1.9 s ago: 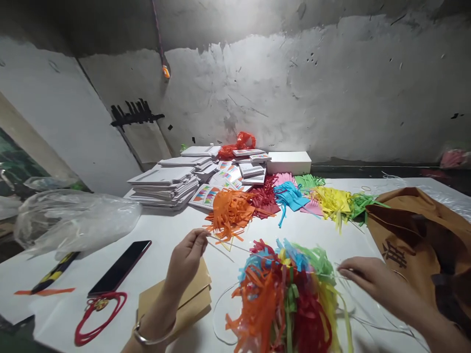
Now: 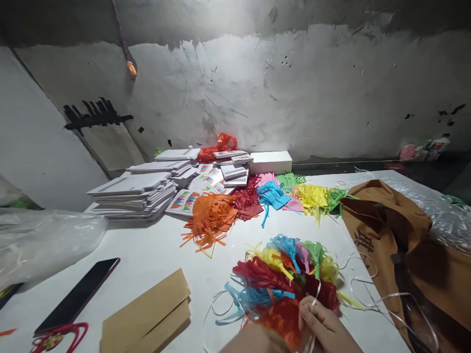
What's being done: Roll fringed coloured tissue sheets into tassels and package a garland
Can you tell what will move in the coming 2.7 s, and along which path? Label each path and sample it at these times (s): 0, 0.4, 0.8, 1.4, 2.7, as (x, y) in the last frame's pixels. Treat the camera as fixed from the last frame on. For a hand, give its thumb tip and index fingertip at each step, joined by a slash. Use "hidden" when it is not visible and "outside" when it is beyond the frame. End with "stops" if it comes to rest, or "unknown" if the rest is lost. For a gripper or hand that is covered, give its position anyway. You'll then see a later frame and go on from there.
multicoloured tassel garland on white string: (283, 289) (288, 302) (281, 302) (218, 241) (278, 313)
right hand: (300, 307)/(300, 326) (337, 311)/(347, 339) (361, 302)/(370, 326) (387, 250)/(378, 242) (283, 307)/(282, 305)

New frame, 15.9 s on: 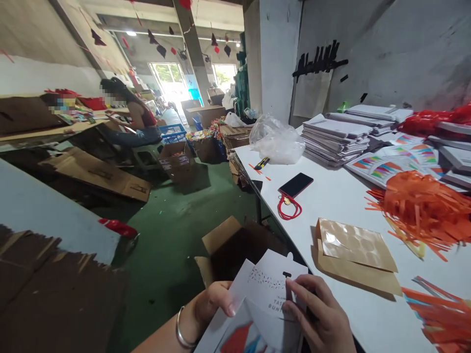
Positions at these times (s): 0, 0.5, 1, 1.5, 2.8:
flat printed tassel bunting box: (254, 314) (243, 326) (275, 303) (270, 323) (235, 306)
left hand: (229, 321)/(268, 305) (232, 307)/(245, 305) (293, 339)/(283, 280) (270, 291)/(277, 290) (233, 270)/(245, 266)
right hand: (292, 304)/(286, 284) (296, 312)/(289, 307) unknown

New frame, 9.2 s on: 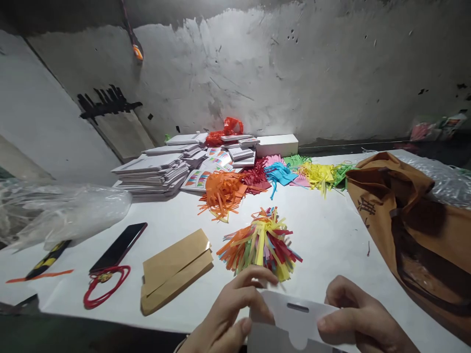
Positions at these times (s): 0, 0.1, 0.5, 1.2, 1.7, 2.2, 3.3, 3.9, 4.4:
flat printed tassel bunting box: (294, 326) (297, 323) (285, 330) (291, 335) (294, 337) (295, 335) (296, 339) stops
left hand: (263, 319)/(276, 325) (268, 314)/(275, 316) (284, 297)/(283, 275) (287, 281)/(285, 286) (291, 281)/(289, 286) (291, 278)/(289, 287) (291, 276)/(290, 284) (291, 277)/(289, 286) (292, 277)/(289, 288)

